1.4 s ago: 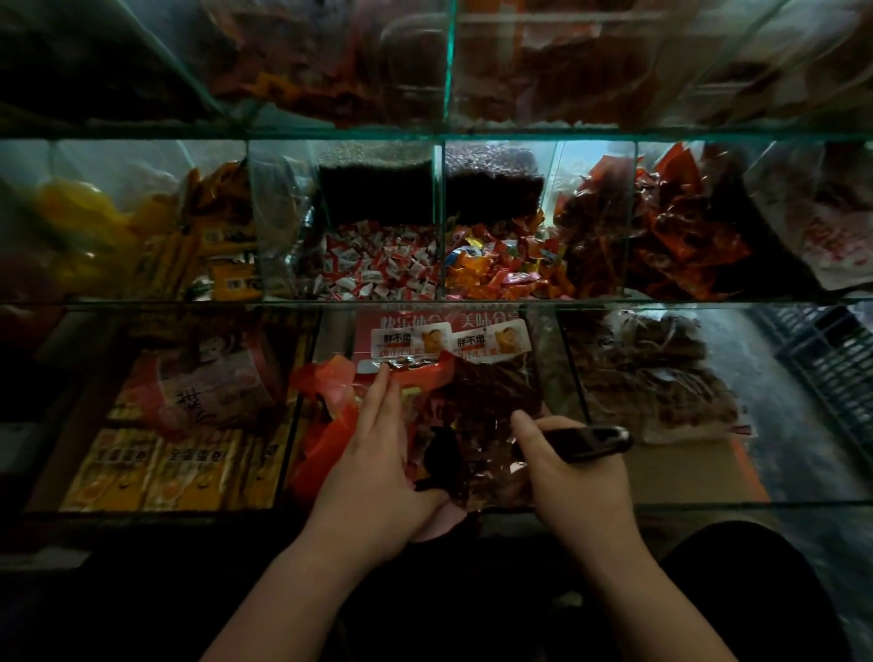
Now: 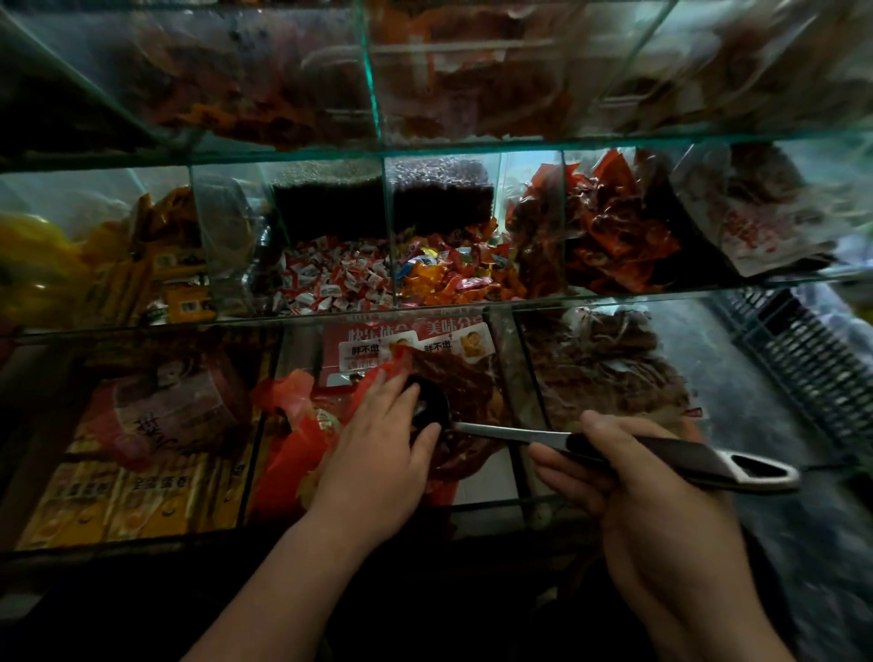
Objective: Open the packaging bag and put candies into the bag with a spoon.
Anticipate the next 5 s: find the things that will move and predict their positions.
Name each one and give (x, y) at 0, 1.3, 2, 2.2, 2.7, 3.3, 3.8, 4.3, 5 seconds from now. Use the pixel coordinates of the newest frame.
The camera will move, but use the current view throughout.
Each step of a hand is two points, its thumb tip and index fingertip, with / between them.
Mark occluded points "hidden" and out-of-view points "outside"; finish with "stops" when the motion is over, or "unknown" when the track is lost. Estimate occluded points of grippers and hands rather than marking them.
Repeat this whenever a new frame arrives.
metal spoon with black handle: (559, 440) (499, 274) (536, 392) (515, 467) (435, 427) (492, 435) (507, 442) (557, 431) (580, 412)
red plastic candy bag: (416, 430) (412, 425) (412, 425) (404, 439) (387, 435) (382, 440) (394, 432) (399, 433) (419, 435)
spoonful of red, pink and gold candies: hidden hidden hidden hidden hidden hidden (388, 449) (419, 422) (433, 378)
left hand: (433, 414)/(415, 369) (410, 303)/(420, 302) (397, 385)/(405, 383) (377, 426)/(394, 412) (418, 474)/(377, 370) (416, 502)/(348, 368) (411, 487)/(349, 367) (412, 432)/(407, 391) (433, 395)/(414, 342)
right hand: (574, 419)/(582, 434) (488, 310)/(479, 285) (507, 432)/(492, 457) (489, 488)/(458, 526) (420, 432)/(412, 429) (472, 405)/(466, 422) (528, 406)/(515, 423) (592, 390)/(585, 414) (632, 375)/(633, 412)

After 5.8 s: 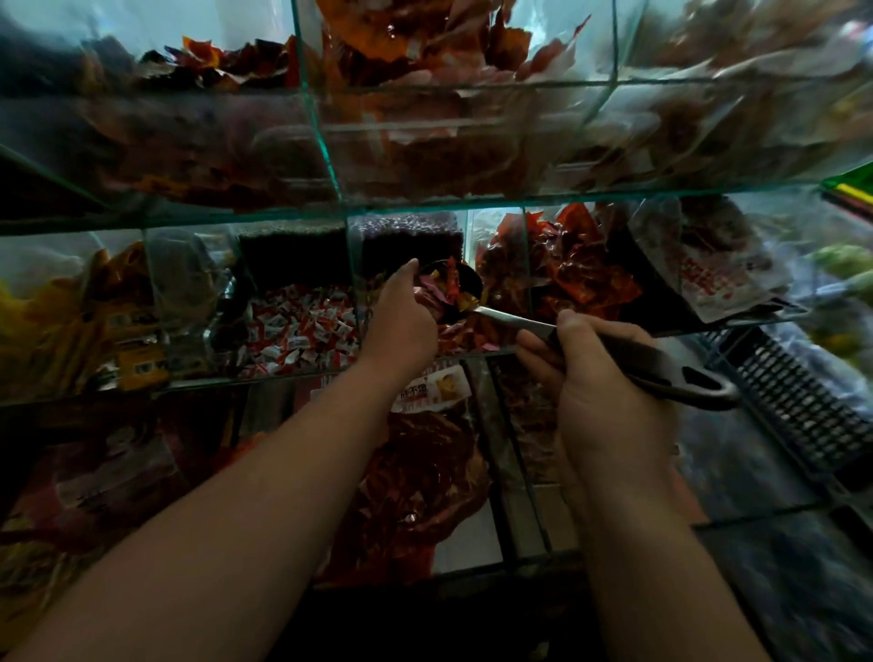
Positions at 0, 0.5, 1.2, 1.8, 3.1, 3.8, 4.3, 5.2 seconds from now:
metal spoon with black handle: (539, 328) (496, 330) (481, 518) (402, 512) (504, 507) (557, 512) (556, 517) (564, 338)
red plastic candy bag: (396, 498) (396, 498) (352, 503) (349, 507) (374, 496) (362, 503) (389, 496) (389, 496)
spoonful of red, pink and gold candies: (442, 289) (427, 318) hidden hidden hidden hidden hidden hidden
spoonful of orange and pink candies: hidden hidden hidden hidden (386, 512) (413, 472) (419, 469) (462, 288)
left hand: (410, 306)/(411, 255) (415, 313)/(405, 271) (327, 498)/(317, 459) (354, 548)/(314, 444) (375, 545)/(365, 458) (438, 467)/(402, 426) (435, 470)/(412, 412) (462, 298)/(451, 265)
right hand: (565, 306)/(561, 311) (490, 332)/(490, 336) (482, 487)/(479, 509) (378, 505)/(379, 511) (537, 462)/(524, 488) (591, 457)/(583, 498) (581, 469)/(576, 506) (573, 289)/(562, 317)

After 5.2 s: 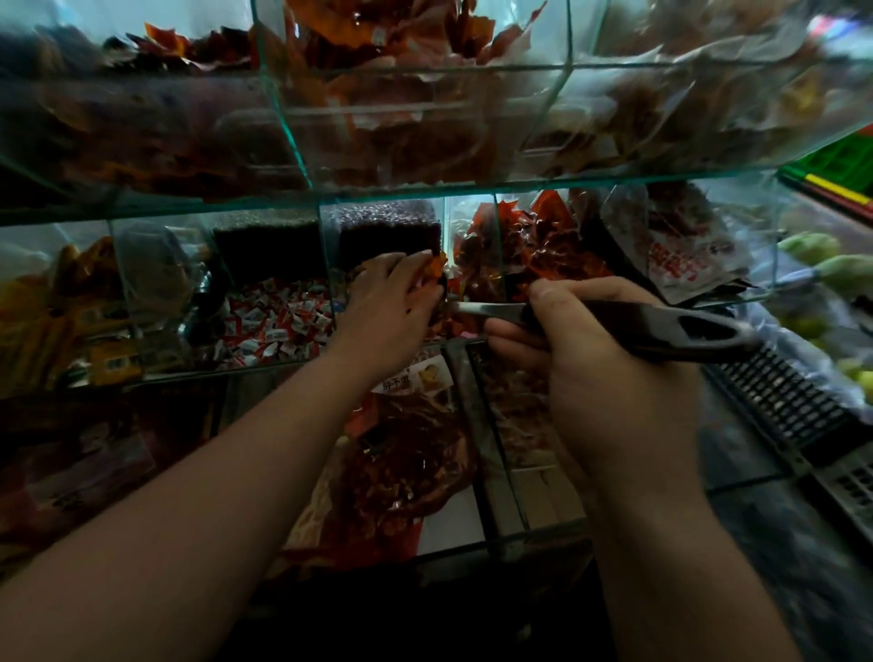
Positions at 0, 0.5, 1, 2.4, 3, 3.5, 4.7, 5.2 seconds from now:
metal spoon with black handle: (525, 314) (465, 302) (473, 475) (412, 490) (476, 484) (498, 496) (441, 305) (484, 347)
red plastic candy bag: (382, 478) (382, 478) (382, 478) (328, 494) (334, 485) (343, 490) (364, 478) (364, 478)
spoonful of orange and pink candies: (434, 273) (411, 298) hidden hidden hidden hidden hidden hidden
spoonful of pink and red candies: hidden hidden hidden hidden (342, 487) (364, 471) (374, 306) hidden
left hand: (435, 284)/(424, 253) (410, 287)/(392, 252) (325, 451)/(328, 438) (363, 539)/(307, 429) (356, 503)/(323, 423) (385, 471)/(353, 416) (373, 311)/(356, 278) (349, 391)/(327, 352)
right hand: (533, 267)/(522, 292) (465, 320)/(464, 320) (433, 624)/(471, 532) (382, 490)/(378, 493) (506, 450)/(492, 468) (524, 499)/(528, 496) (441, 303)/(443, 305) (437, 372)/(468, 397)

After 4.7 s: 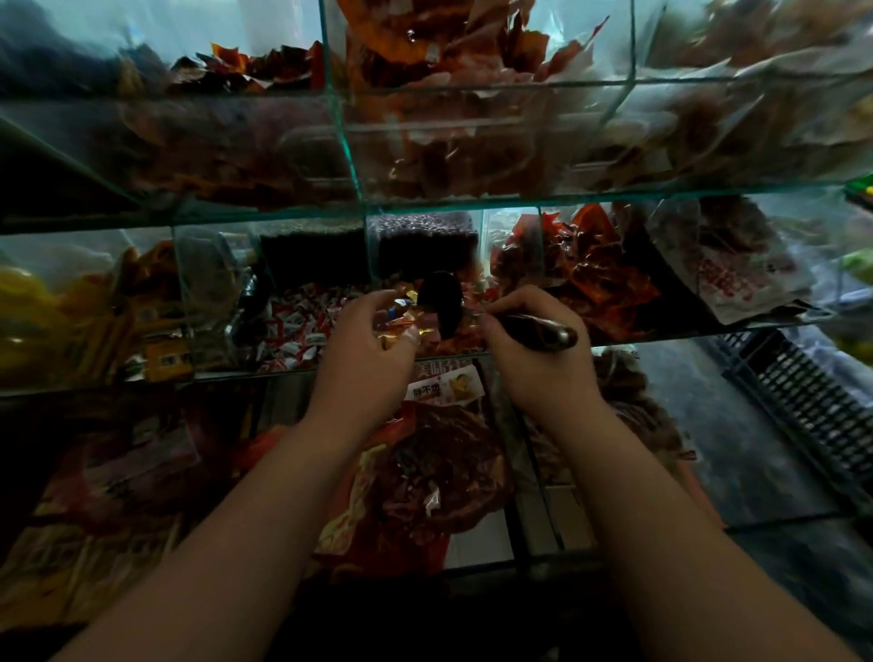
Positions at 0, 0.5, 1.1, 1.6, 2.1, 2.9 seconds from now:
metal spoon with black handle: (484, 318) (529, 363) (466, 500) (414, 502) (491, 514) (539, 508)
red plastic candy bag: (402, 485) (402, 485) (366, 496) (355, 508) (366, 503) (366, 502)
spoonful of pink candies: hidden hidden hidden hidden (377, 517) (408, 479)
left hand: (415, 322)/(399, 288) (389, 401)/(369, 360) (367, 527)/(363, 473) (392, 551)/(339, 445) (401, 554)/(334, 440) (430, 480)/(408, 435)
right hand: (484, 316)/(486, 319) (480, 386)/(511, 413) (472, 504)/(461, 490) (392, 506)/(390, 515) (509, 457)/(496, 485) (544, 495)/(564, 499)

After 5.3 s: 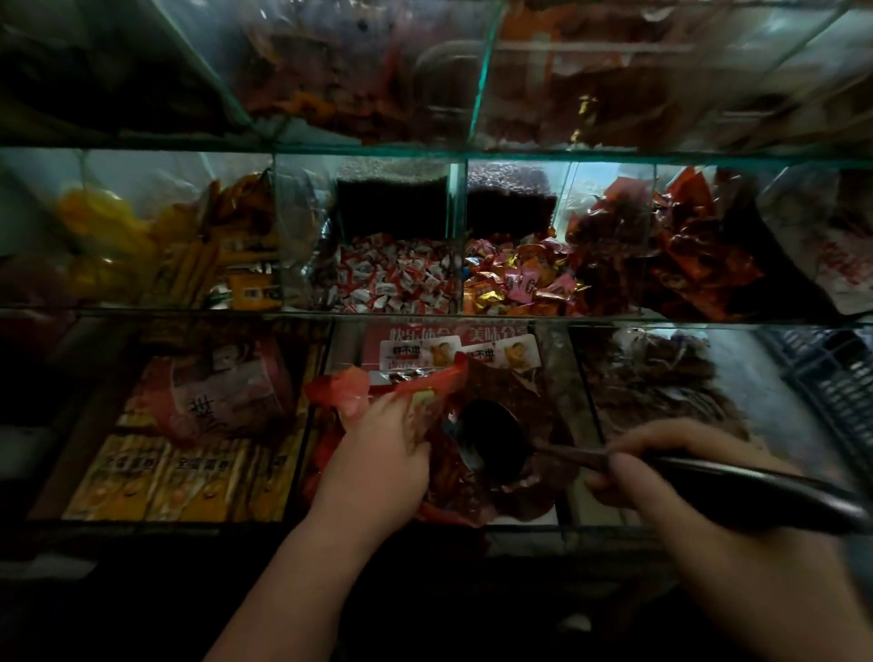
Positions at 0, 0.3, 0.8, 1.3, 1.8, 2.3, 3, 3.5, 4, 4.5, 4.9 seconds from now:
metal spoon with black handle: (587, 457) (487, 439) (508, 449) (495, 463) (545, 461) (629, 467) (662, 478) (748, 351) (583, 274) (543, 344) (514, 394)
red plastic candy bag: (443, 444) (436, 437) (441, 447) (442, 448) (444, 450) (453, 441) (457, 444) (481, 441) (481, 441) (481, 441) (445, 444)
spoonful of blue and red candies: hidden hidden hidden hidden (443, 473) (474, 436) (483, 418) (549, 282) (504, 266) stops
left hand: (429, 427)/(438, 396) (456, 448)/(451, 374) (470, 475)/(436, 377) (484, 500)/(417, 381) (486, 503)/(413, 380) (507, 449)/(493, 393) (498, 437)/(493, 391) (557, 299)/(561, 274) (520, 290)/(502, 239) (487, 364)/(481, 349) (459, 468)/(409, 370)
right hand: (592, 438)/(590, 464) (471, 449)/(457, 427) (504, 461)/(491, 450) (480, 460)/(490, 475) (552, 421)/(539, 438) (684, 428)/(659, 460) (658, 468)/(706, 482) (754, 335)/(795, 335) (578, 314)/(579, 293) unknown

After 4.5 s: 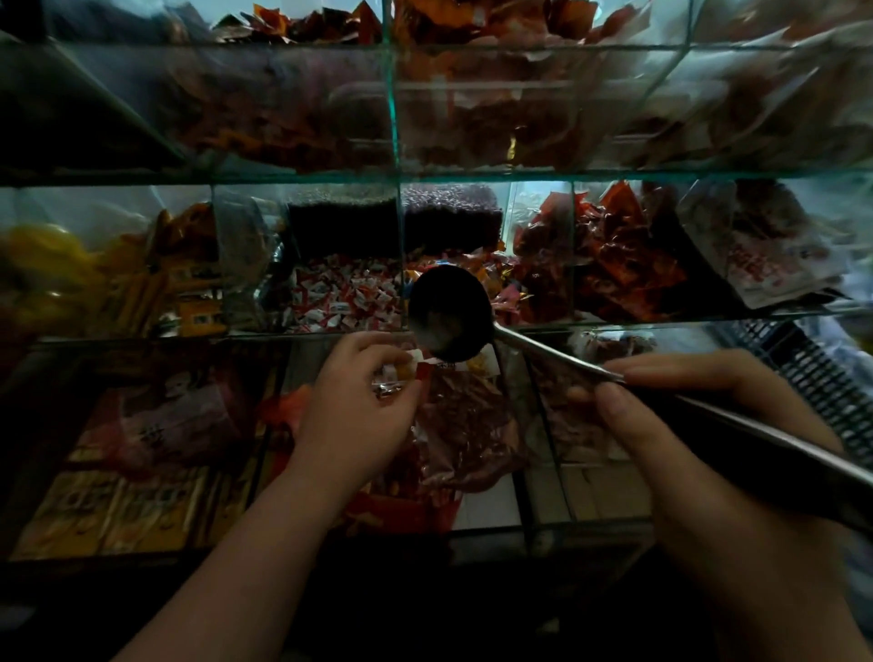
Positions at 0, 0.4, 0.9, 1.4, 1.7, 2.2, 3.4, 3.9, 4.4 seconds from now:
metal spoon with black handle: (475, 352) (453, 402) (427, 459) (446, 453) (478, 457) (560, 462) (599, 316) (535, 324) (553, 480)
red plastic candy bag: (416, 450) (390, 455) (377, 458) (387, 465) (394, 461) (395, 449) (415, 451) (415, 451) (388, 451)
spoonful of orange and pink candies: hidden hidden hidden hidden (379, 484) (395, 449) (483, 278) (483, 302) hidden
left hand: (421, 374)/(416, 360) (405, 477)/(355, 386) (428, 513)/(363, 384) (424, 520)/(361, 383) (430, 517)/(360, 383) (415, 468)/(372, 372) (474, 279)/(479, 229) (433, 352)/(433, 332) (427, 510)/(418, 464)

